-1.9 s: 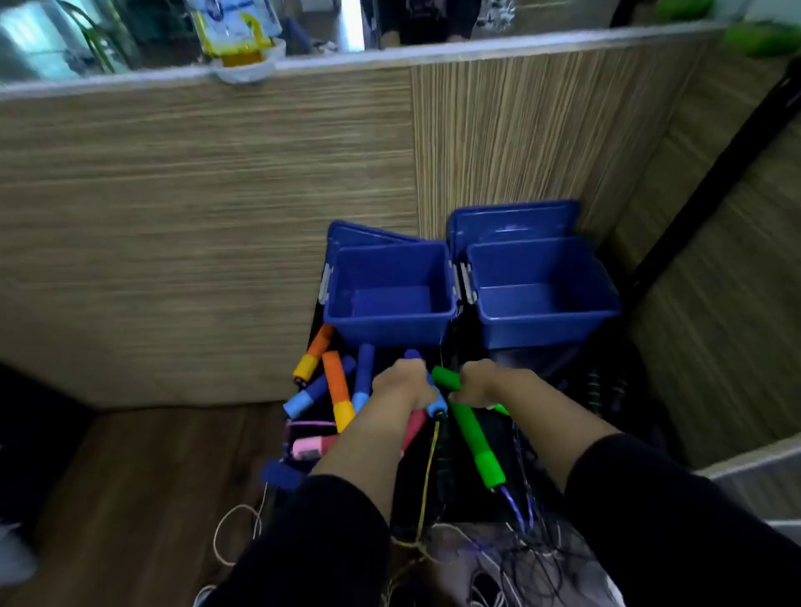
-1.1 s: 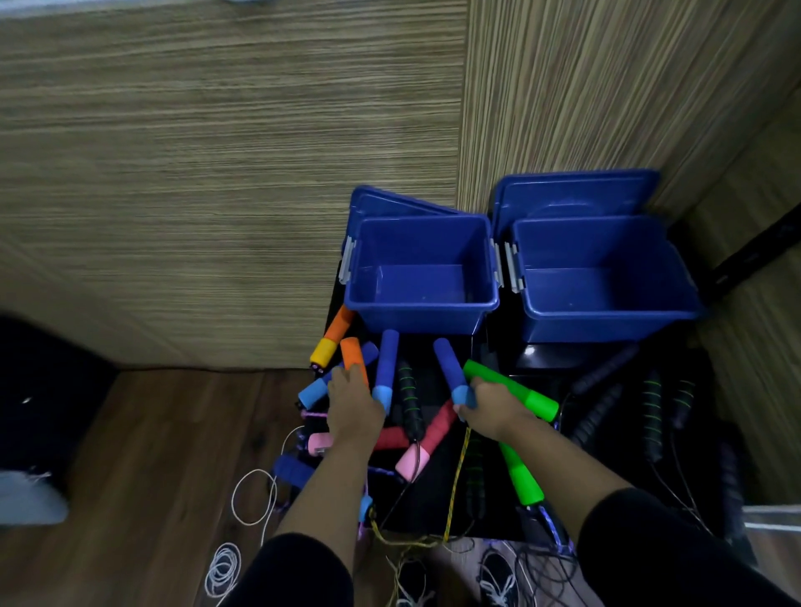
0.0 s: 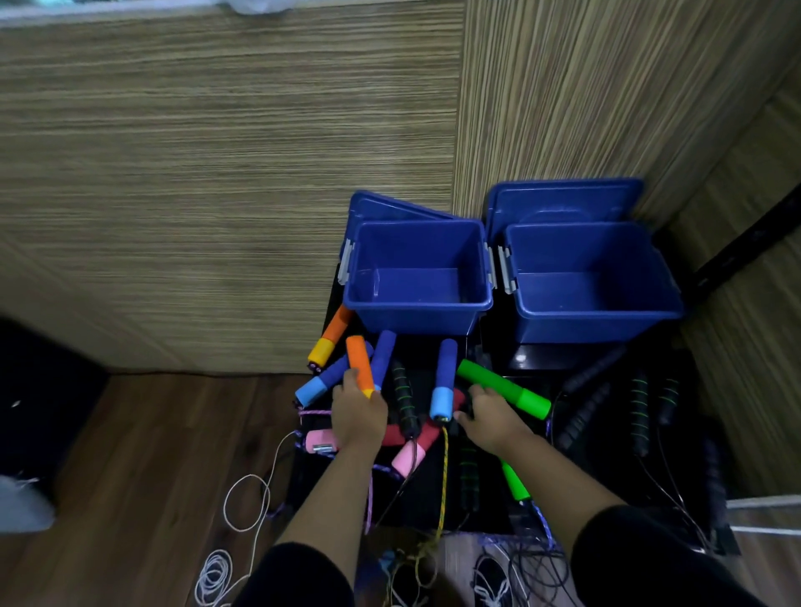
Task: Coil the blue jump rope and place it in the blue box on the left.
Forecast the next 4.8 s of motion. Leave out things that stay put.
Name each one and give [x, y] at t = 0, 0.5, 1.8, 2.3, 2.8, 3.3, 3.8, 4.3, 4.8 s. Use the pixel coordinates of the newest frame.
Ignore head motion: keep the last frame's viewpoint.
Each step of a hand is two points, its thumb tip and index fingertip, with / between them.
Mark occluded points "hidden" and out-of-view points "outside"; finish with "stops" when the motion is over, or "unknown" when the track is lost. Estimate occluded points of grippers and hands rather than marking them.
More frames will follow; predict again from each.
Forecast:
blue-handled jump rope with yellow cord: [444, 382] [444, 377] [428, 468] [375, 580] [374, 580] [386, 553] [380, 572] outside outside
orange-and-yellow-handled jump rope: [362, 369] [340, 371] [342, 382] stops
left hand: [376, 393]/[357, 371] [344, 401]/[345, 379] [365, 489]/[354, 443] outside/[329, 564] [346, 579]/[340, 552] [376, 572]/[373, 553] [371, 597]/[362, 573] outside [357, 595]/[361, 602]
right hand: [456, 413]/[470, 402] [433, 402]/[432, 373] [421, 507]/[418, 468] outside/[368, 595] outside/[372, 583] [385, 560]/[381, 543] [385, 588]/[379, 566] outside outside/[384, 599]

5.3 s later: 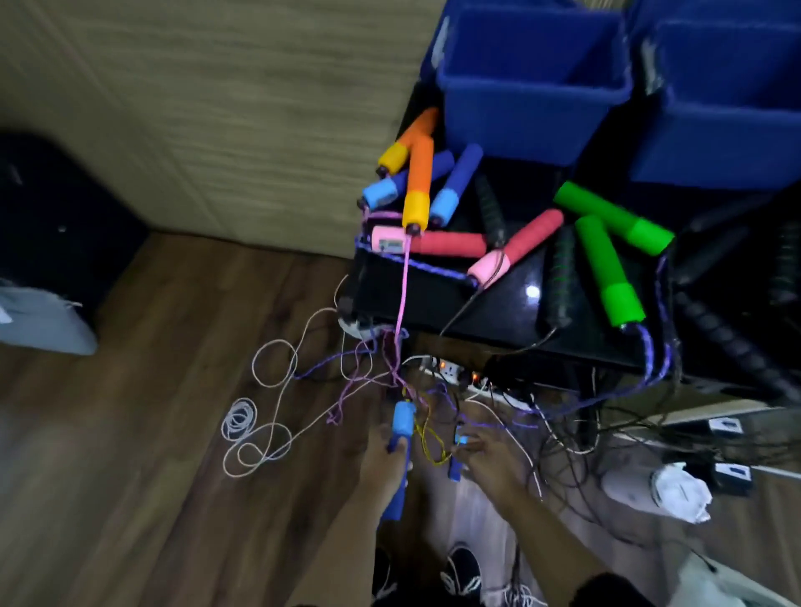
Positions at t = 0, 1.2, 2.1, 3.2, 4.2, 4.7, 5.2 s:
blue-handled jump rope with yellow cord: [416, 453] [438, 462] [593, 367] [643, 115] [660, 69] [663, 29] [658, 36]
left hand: [400, 443]/[396, 438] [433, 442]/[442, 430] [578, 324]/[590, 303] [625, 98]/[594, 80] [635, 112]/[628, 24] [658, 77]/outside [663, 85]/[633, 2]
right hand: [466, 462]/[457, 452] [447, 478]/[446, 449] [613, 397]/[631, 287] [661, 115]/[663, 89] [700, 60]/[707, 33] outside outside

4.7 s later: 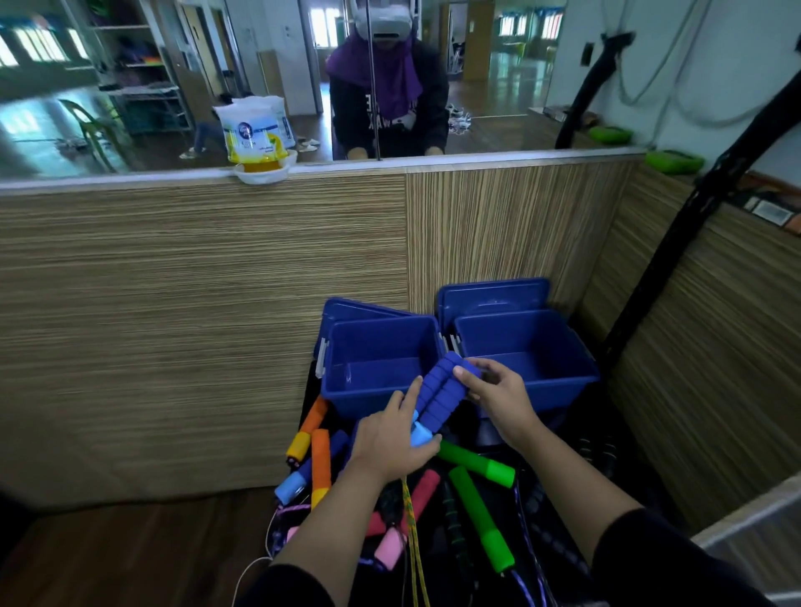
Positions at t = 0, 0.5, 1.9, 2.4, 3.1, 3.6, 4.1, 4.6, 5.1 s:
blue-handled jump rope with yellow cord: [438, 398] [436, 402] [370, 355] [363, 372] [386, 373] [407, 410] [411, 394] [364, 354] [298, 355]
left hand: [442, 435]/[416, 371] [446, 439]/[419, 379] [403, 374]/[390, 352] [386, 390]/[379, 374] [396, 381]/[376, 350] [411, 431]/[410, 376] [427, 427]/[435, 401] [376, 348]/[376, 333] [323, 368]/[324, 357]
right hand: [457, 371]/[460, 365] [444, 381]/[448, 367] [393, 420]/[380, 452] [387, 399]/[396, 412] [405, 400]/[401, 391] [432, 400]/[436, 397] [431, 363]/[429, 364] [388, 422]/[387, 443] [440, 409]/[445, 421]

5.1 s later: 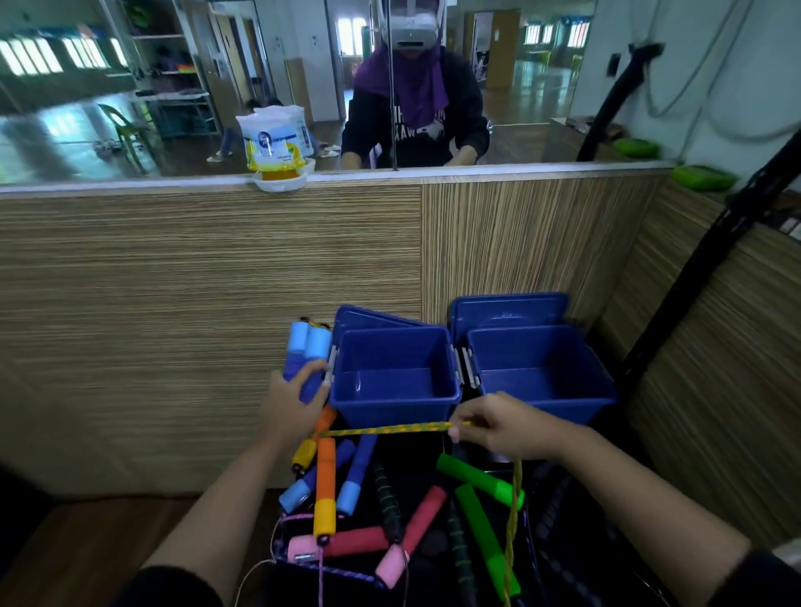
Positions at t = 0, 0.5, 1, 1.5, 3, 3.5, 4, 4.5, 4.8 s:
blue-handled jump rope with yellow cord: [305, 365] [451, 457] [372, 343] [446, 465] [400, 407] [393, 433] [436, 476] [373, 398] [386, 437]
left hand: [331, 379]/[332, 367] [456, 482]/[462, 416] [375, 349]/[356, 340] [443, 470]/[449, 425] [421, 431]/[406, 380] [385, 436]/[388, 401] [453, 501]/[446, 436] [389, 401]/[366, 390] [395, 441]/[387, 416]
right hand: [447, 428]/[452, 441] [450, 373]/[450, 383] [405, 431]/[405, 448] [448, 439]/[449, 430] [444, 428]/[444, 443] [406, 453]/[412, 464] [438, 426]/[436, 430] [417, 465]/[415, 475] [403, 454]/[404, 460]

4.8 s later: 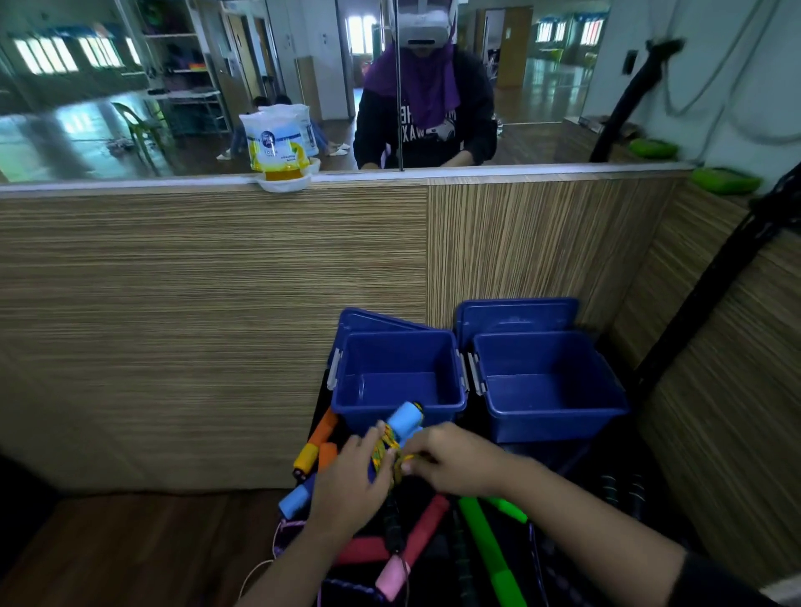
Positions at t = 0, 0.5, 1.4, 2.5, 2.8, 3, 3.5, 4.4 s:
blue-handled jump rope with yellow cord: [388, 447] [422, 488] [424, 457] [418, 443] [423, 449] [421, 427] [421, 425] [403, 409]
left hand: [396, 451]/[390, 424] [436, 495]/[431, 438] [430, 461]/[424, 414] [425, 448]/[407, 410] [431, 459]/[415, 411] [422, 415]/[405, 402] [420, 407]/[402, 398] [399, 401]/[387, 381]
right hand: [404, 465]/[406, 471] [426, 452]/[424, 441] [445, 419]/[449, 424] [439, 417]/[436, 420] [438, 442]/[435, 442] [430, 420]/[445, 380] [427, 467]/[417, 394] [400, 479]/[424, 372]

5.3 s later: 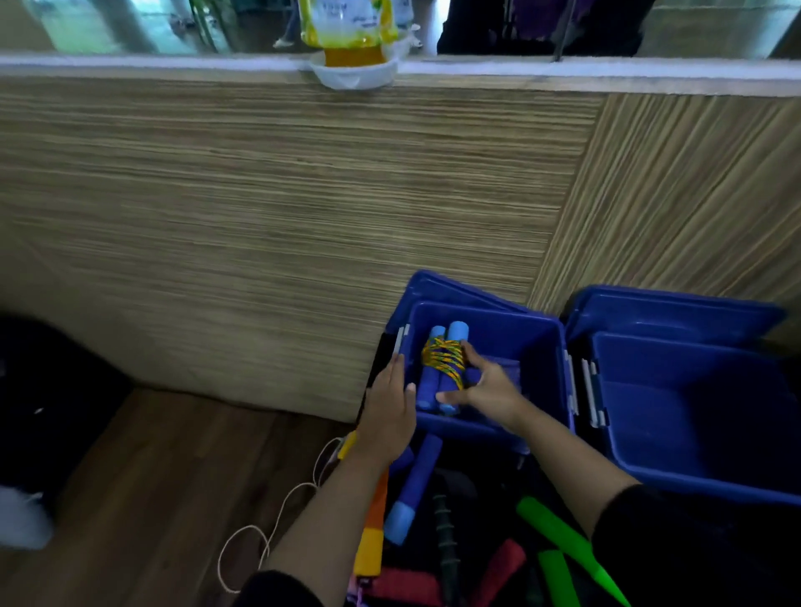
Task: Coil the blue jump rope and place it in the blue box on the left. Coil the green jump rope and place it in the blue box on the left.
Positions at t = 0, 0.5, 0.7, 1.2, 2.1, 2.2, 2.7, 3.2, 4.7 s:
blue-handled jump rope with yellow cord: [443, 362] [437, 379] stops
green-handled jump rope: [563, 557] [563, 557] [563, 557] [563, 557] [568, 552] [559, 534] [524, 542] [542, 553] [566, 519]
left hand: [415, 381]/[398, 353] [410, 387]/[398, 353] [409, 386]/[396, 354] [540, 530]/[536, 465] outside outside/[562, 606] [515, 581]/[524, 529] outside/[565, 534] outside/[658, 577]
right hand: [433, 404]/[459, 348] [438, 413]/[456, 356] [457, 410]/[467, 375] [589, 458]/[595, 427] [617, 587]/[610, 556] [607, 575]/[604, 541] [568, 588]/[563, 555] outside/[578, 564] [643, 515]/[624, 513]

